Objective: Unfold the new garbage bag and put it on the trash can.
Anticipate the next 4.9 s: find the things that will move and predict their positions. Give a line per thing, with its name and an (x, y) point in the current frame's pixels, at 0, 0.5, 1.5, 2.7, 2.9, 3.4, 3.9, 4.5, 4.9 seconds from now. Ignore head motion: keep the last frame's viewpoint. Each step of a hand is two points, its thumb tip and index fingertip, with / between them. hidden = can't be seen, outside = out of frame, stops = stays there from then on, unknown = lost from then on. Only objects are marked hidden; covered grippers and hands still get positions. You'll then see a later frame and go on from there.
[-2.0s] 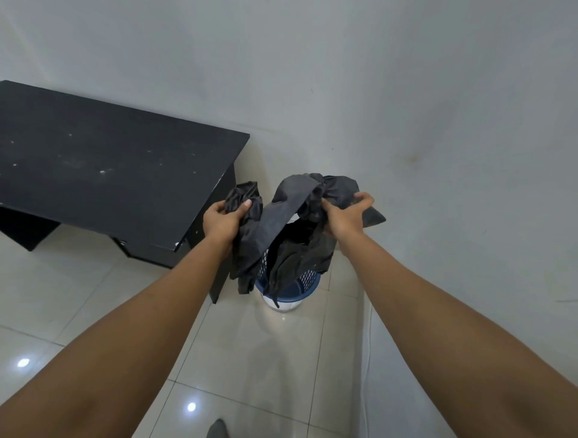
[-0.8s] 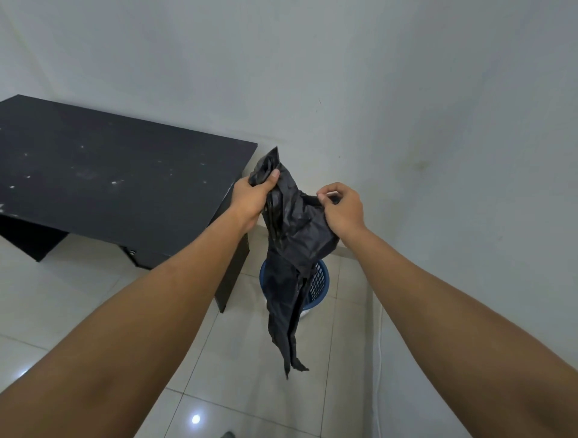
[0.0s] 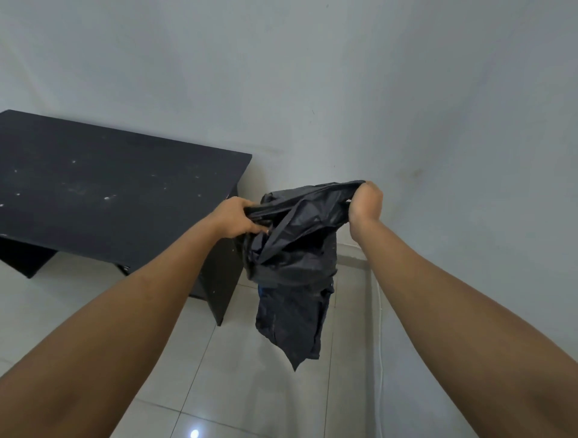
black plastic garbage bag: (296, 257) (286, 241) (283, 242) (286, 276) (289, 286) (289, 290) (288, 283) (284, 278) (290, 278)
left hand: (268, 227)/(265, 218) (223, 175)/(231, 168) (247, 202)/(248, 210) (249, 266)/(247, 271) (252, 269)/(251, 272) (245, 276)/(241, 260) (246, 251)/(251, 256) (250, 266)/(242, 268) (236, 247)/(246, 248)
right hand: (359, 194)/(351, 191) (354, 205)/(353, 194) (359, 209)/(350, 211) (337, 243)/(336, 232) (337, 241)/(327, 240) (328, 264)/(329, 248) (313, 275)/(317, 269) (322, 247)/(316, 247) (318, 282)/(324, 269)

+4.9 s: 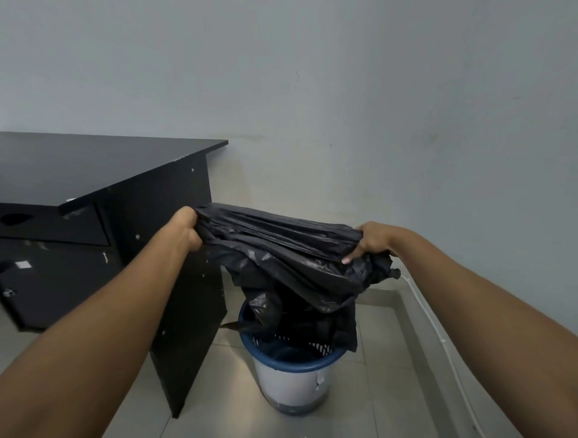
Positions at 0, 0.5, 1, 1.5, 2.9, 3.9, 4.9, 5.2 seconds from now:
black plastic garbage bag: (294, 266) (286, 267) (294, 259) (299, 261) (293, 264) (274, 271) (301, 308) (307, 319)
left hand: (199, 217)/(216, 218) (228, 227)/(220, 235) (210, 214)/(221, 218) (232, 260)/(225, 264) (213, 232)/(226, 229) (222, 252)/(225, 237) (278, 298)/(275, 296) (287, 319)/(279, 316)
right hand: (343, 264)/(348, 250) (364, 202)/(359, 213) (332, 227)/(340, 240) (359, 213)/(344, 216) (353, 254)/(353, 260) (327, 249)/(334, 237) (332, 278)/(334, 279) (327, 284)/(328, 281)

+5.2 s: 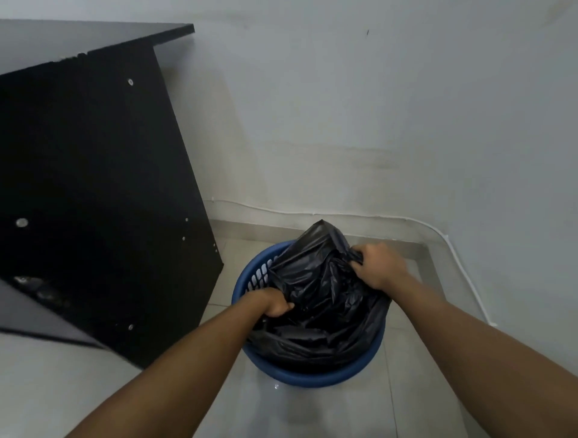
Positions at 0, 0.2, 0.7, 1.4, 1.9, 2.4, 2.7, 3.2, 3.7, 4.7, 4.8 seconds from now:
black plastic garbage bag: (320, 300) (315, 290) (303, 287) (307, 284) (310, 295) (310, 306) (309, 308) (306, 312) (305, 305) (303, 314) (303, 314)
left hand: (295, 299)/(284, 289) (293, 266)/(279, 262) (237, 255)/(251, 254) (256, 243)/(254, 246) (256, 254)/(251, 273) (234, 273)/(229, 308) (235, 293)/(235, 304) (218, 325)/(199, 314) (226, 314)/(226, 310) (227, 333)/(228, 326) (225, 343)/(229, 332)
right hand: (349, 257)/(349, 250) (348, 242)/(365, 259) (373, 253)/(360, 241) (351, 244)/(343, 245) (363, 258)/(367, 267) (381, 273)/(410, 294) (373, 298)/(397, 305) (391, 331)/(411, 337) (378, 301)/(365, 302) (375, 340)/(374, 327) (374, 341)/(373, 328)

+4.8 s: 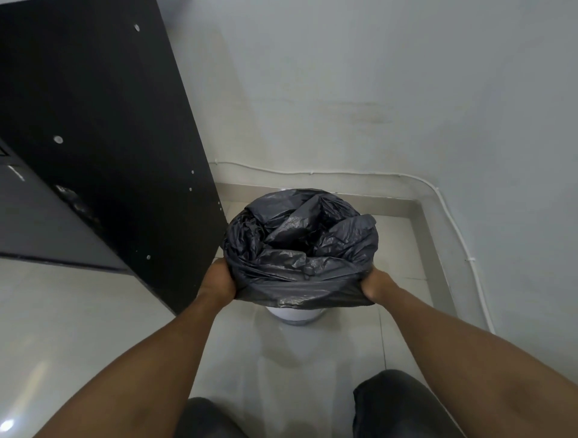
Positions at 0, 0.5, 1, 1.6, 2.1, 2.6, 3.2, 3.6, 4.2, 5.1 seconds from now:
left hand: (230, 273)/(234, 265) (229, 268)/(228, 266) (227, 234)/(246, 239) (242, 260)/(246, 257) (243, 260)/(254, 266) (244, 279)/(248, 274) (248, 268)/(264, 279) (240, 285)/(235, 282) (235, 235)/(254, 245) (252, 199)/(248, 201)
right hand: (362, 273)/(363, 264) (377, 255)/(371, 255) (364, 220)/(340, 232) (352, 238)/(356, 231) (362, 239)/(361, 241) (361, 273)/(358, 263) (346, 283)/(342, 290) (358, 279)/(350, 283) (370, 213)/(337, 232) (363, 211)/(365, 216)

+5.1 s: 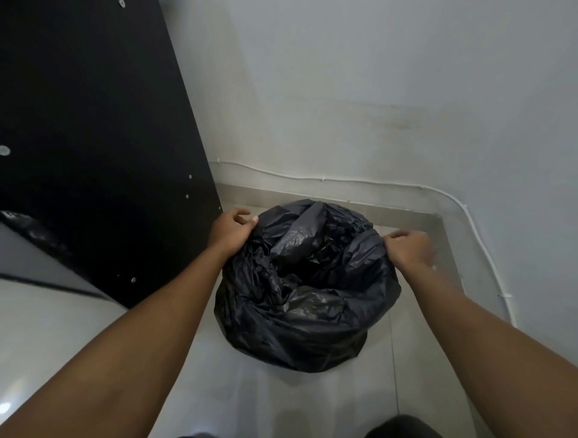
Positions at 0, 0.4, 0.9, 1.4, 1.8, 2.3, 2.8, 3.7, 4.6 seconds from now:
black plastic garbage bag: (305, 284) (306, 285) (307, 286) (306, 281) (308, 284) (306, 286) (311, 280) (315, 280) (317, 283)
left hand: (257, 214)/(252, 215) (264, 218)/(258, 220) (263, 220)/(255, 226) (263, 218)/(254, 224) (262, 220)/(254, 227) (264, 219)/(257, 224) (261, 219)/(254, 225) (263, 219)/(256, 224) (266, 219)/(259, 224)
right hand: (384, 233)/(385, 239) (342, 289)/(341, 266) (280, 269)/(280, 261) (308, 300)/(310, 281) (267, 298)/(262, 288) (280, 270)/(284, 246) (287, 261)/(280, 246) (278, 297)/(279, 288) (301, 307)/(304, 298)

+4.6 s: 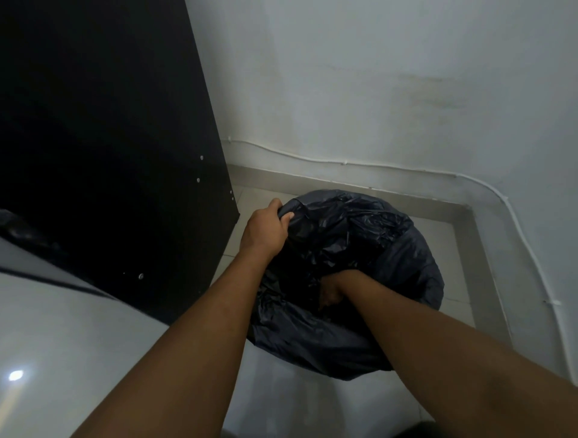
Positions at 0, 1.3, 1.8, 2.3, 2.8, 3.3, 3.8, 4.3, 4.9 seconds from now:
right hand: (324, 307)/(325, 295) (318, 301)/(314, 278) (327, 281)/(322, 277) (315, 271)/(316, 262) (327, 295)/(332, 285) (327, 278)/(332, 271) (314, 273)/(320, 264) (329, 289)/(331, 274) (325, 270)/(334, 262)

